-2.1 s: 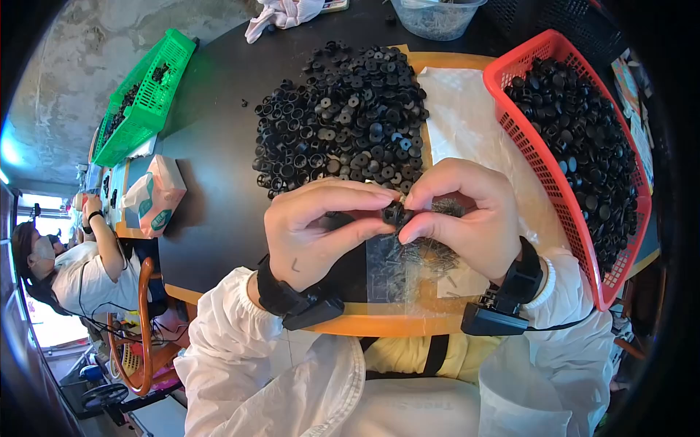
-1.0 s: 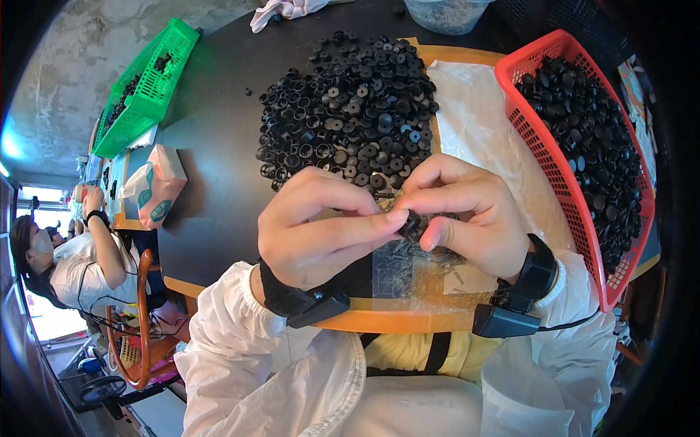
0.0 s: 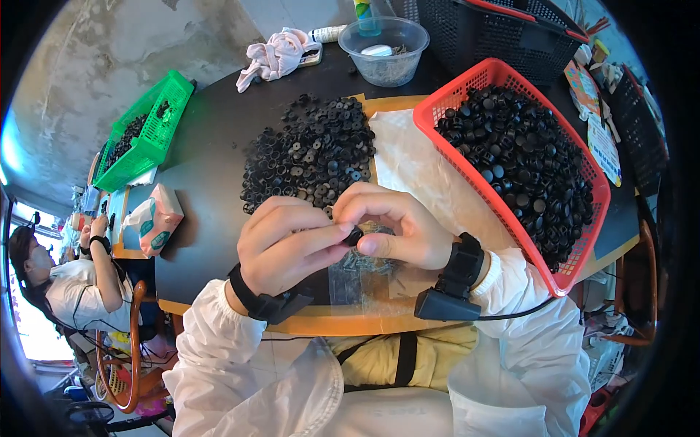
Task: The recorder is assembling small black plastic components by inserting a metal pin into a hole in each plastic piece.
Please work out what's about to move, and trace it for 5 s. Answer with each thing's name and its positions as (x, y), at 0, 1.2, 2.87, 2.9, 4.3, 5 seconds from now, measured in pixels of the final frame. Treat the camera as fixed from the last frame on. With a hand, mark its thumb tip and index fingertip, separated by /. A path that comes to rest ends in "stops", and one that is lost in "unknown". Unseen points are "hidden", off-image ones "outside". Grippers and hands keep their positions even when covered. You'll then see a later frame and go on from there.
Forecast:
black plastic disc with hole: hidden hidden (367, 188) (366, 190) (370, 186) (352, 219)
small metal pin: hidden hidden (353, 200) (352, 200) (366, 188) hidden
left hand: (338, 242)/(343, 228) (347, 121)/(370, 111) (340, 210)/(337, 195) (340, 209)/(338, 194) (308, 230)/(312, 208) (341, 236)/(335, 207)
right hand: (360, 251)/(340, 234) (382, 166)/(367, 158) (371, 188)/(366, 179) (371, 189)/(366, 180) (368, 197)/(370, 173) (356, 228)/(356, 208)

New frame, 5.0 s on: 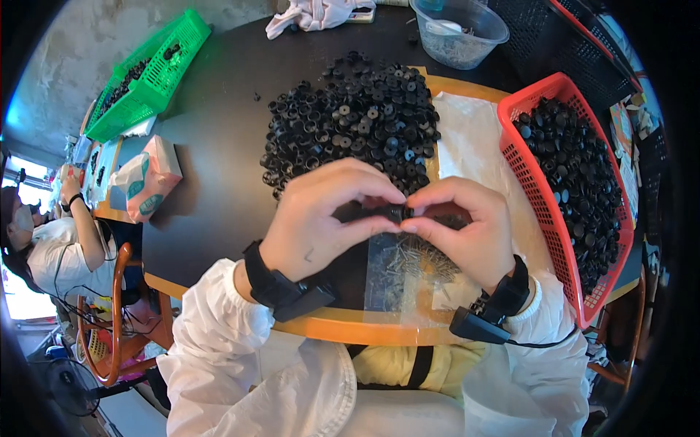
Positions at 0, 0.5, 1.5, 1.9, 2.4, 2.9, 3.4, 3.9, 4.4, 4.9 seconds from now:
black plastic disc with hole: (407, 213) (411, 219) (411, 220) (407, 230) (412, 244) (488, 201) (563, 149) hidden hidden hidden
black plastic cap: (394, 213) (400, 218) (402, 220) (400, 230) (406, 245) (482, 199) (557, 144) hidden hidden hidden
black plastic disc with hole: hidden hidden hidden hidden hidden hidden hidden hidden (428, 156) (427, 179)
left hand: (390, 231)/(392, 197) (385, 231)/(393, 187) (388, 231)/(392, 191) (387, 237)/(403, 210) (385, 241)/(411, 215) (379, 262)/(416, 257) (545, 163)/(568, 131) (384, 130)/(420, 131) (383, 244)/(389, 228) (385, 225)/(392, 219)
right hand: (410, 225)/(413, 201) (411, 236)/(422, 214) (415, 239)/(416, 207) (404, 255)/(401, 210) (401, 268)/(412, 240) (406, 291)/(411, 261) (464, 166)/(437, 161) (436, 167)/(431, 149) (428, 167)/(433, 150) (429, 194)/(426, 168)

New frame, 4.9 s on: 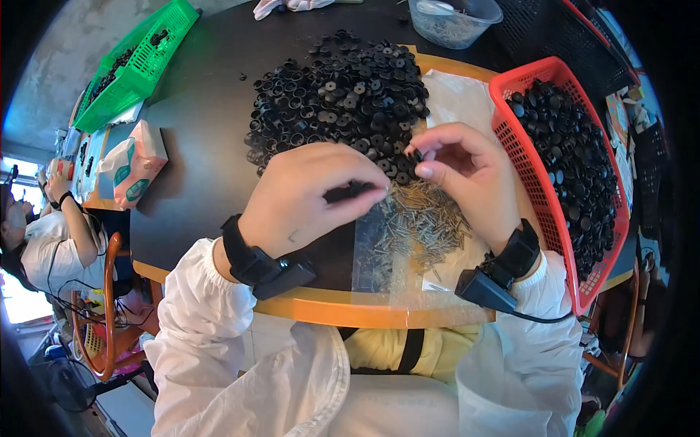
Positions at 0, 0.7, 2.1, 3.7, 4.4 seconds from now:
black plastic disc with hole: (416, 156) (404, 182) (390, 199) (392, 206) (392, 227)
black plastic cap: hidden hidden (363, 178) (382, 206) (384, 227)
left hand: (372, 204)/(379, 198) (377, 188)/(383, 143) (355, 191)/(371, 164) (378, 227)/(389, 182) (373, 224)/(390, 209)
right hand: (417, 172)/(414, 145) (407, 198)/(406, 172) (390, 215)/(392, 186) (391, 224)/(406, 198) (389, 241)/(380, 201)

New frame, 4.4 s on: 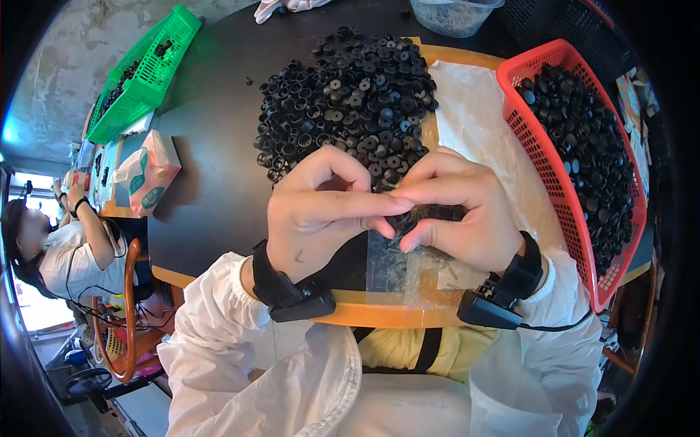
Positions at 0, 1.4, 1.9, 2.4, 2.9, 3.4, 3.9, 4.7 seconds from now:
black plastic disc with hole: hidden hidden hidden (435, 140) (433, 145) (426, 181) (416, 195) (437, 139)
small metal pin: hidden hidden hidden hidden hidden (401, 178) (410, 197) (430, 137)
left hand: (385, 221)/(401, 206) (357, 180)/(364, 157) (388, 236)/(395, 222) (385, 241)/(390, 226) (376, 227)/(382, 221) (385, 193)/(383, 172) (393, 208)/(397, 193) (324, 185)/(322, 149)
right hand: (401, 239)/(390, 198) (434, 139)/(420, 120) (426, 139)/(428, 119) (431, 153)/(426, 133) (428, 160)/(424, 134) (419, 204)/(424, 170) (408, 218)/(410, 183) (438, 152)/(435, 128)

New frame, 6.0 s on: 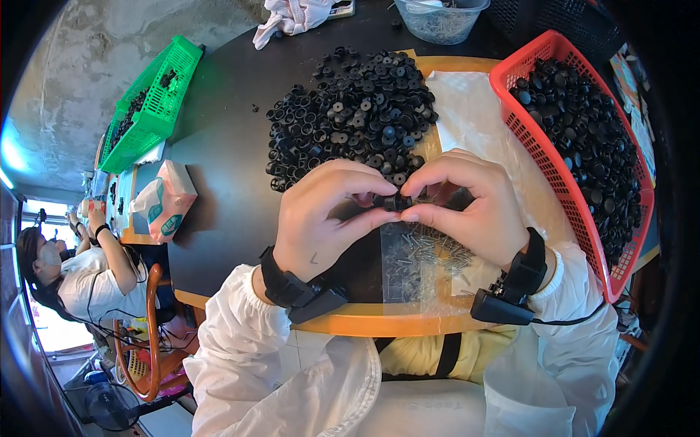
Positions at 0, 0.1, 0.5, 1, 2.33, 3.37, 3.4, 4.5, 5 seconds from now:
black plastic disc with hole: hidden hidden hidden hidden hidden hidden hidden (416, 174) (424, 158)
small metal pin: hidden hidden hidden hidden hidden hidden hidden (406, 174) (414, 157)
left hand: (392, 216)/(388, 186) (392, 217)/(389, 185) (398, 222)/(387, 186) (398, 224)/(391, 187) (407, 234)/(411, 184) (398, 222)/(404, 212) (399, 220)/(405, 212) (390, 182)/(387, 167) (368, 228)/(354, 193)
right hand: (410, 217)/(410, 191) (412, 215)/(412, 189) (411, 212)/(413, 188) (414, 221)/(414, 197) (407, 240)/(390, 186) (429, 142)/(428, 123) (429, 142)/(430, 123) (422, 184)/(408, 162) (431, 170)/(414, 147)

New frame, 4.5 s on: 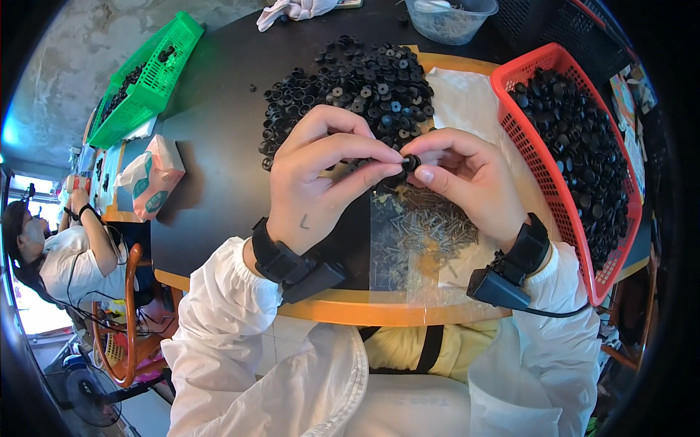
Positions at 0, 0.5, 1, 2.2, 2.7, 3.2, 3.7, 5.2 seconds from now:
black plastic disc with hole: (411, 163) (420, 148) (418, 153) (416, 159) (415, 159) (400, 178) (397, 190) (400, 194)
small metal pin: (402, 162) (411, 146) (410, 152) (407, 158) (405, 159) (392, 181) hidden hidden
black plastic cap: hidden hidden hidden hidden (355, 203) (377, 181) (383, 191) (388, 193)
left hand: (385, 169)/(384, 153) (359, 214)/(349, 177) (303, 187)/(297, 146) (326, 198)/(286, 108) (345, 217)/(349, 189) (373, 204)/(371, 167) (376, 211)/(373, 178) (379, 210)/(379, 179)
right hand: (417, 173)/(405, 151) (427, 160)/(412, 137) (426, 163)/(413, 142) (424, 169)/(412, 148) (422, 170)/(410, 149) (411, 187)/(399, 164) (403, 203)/(397, 178) (406, 207)/(403, 181)

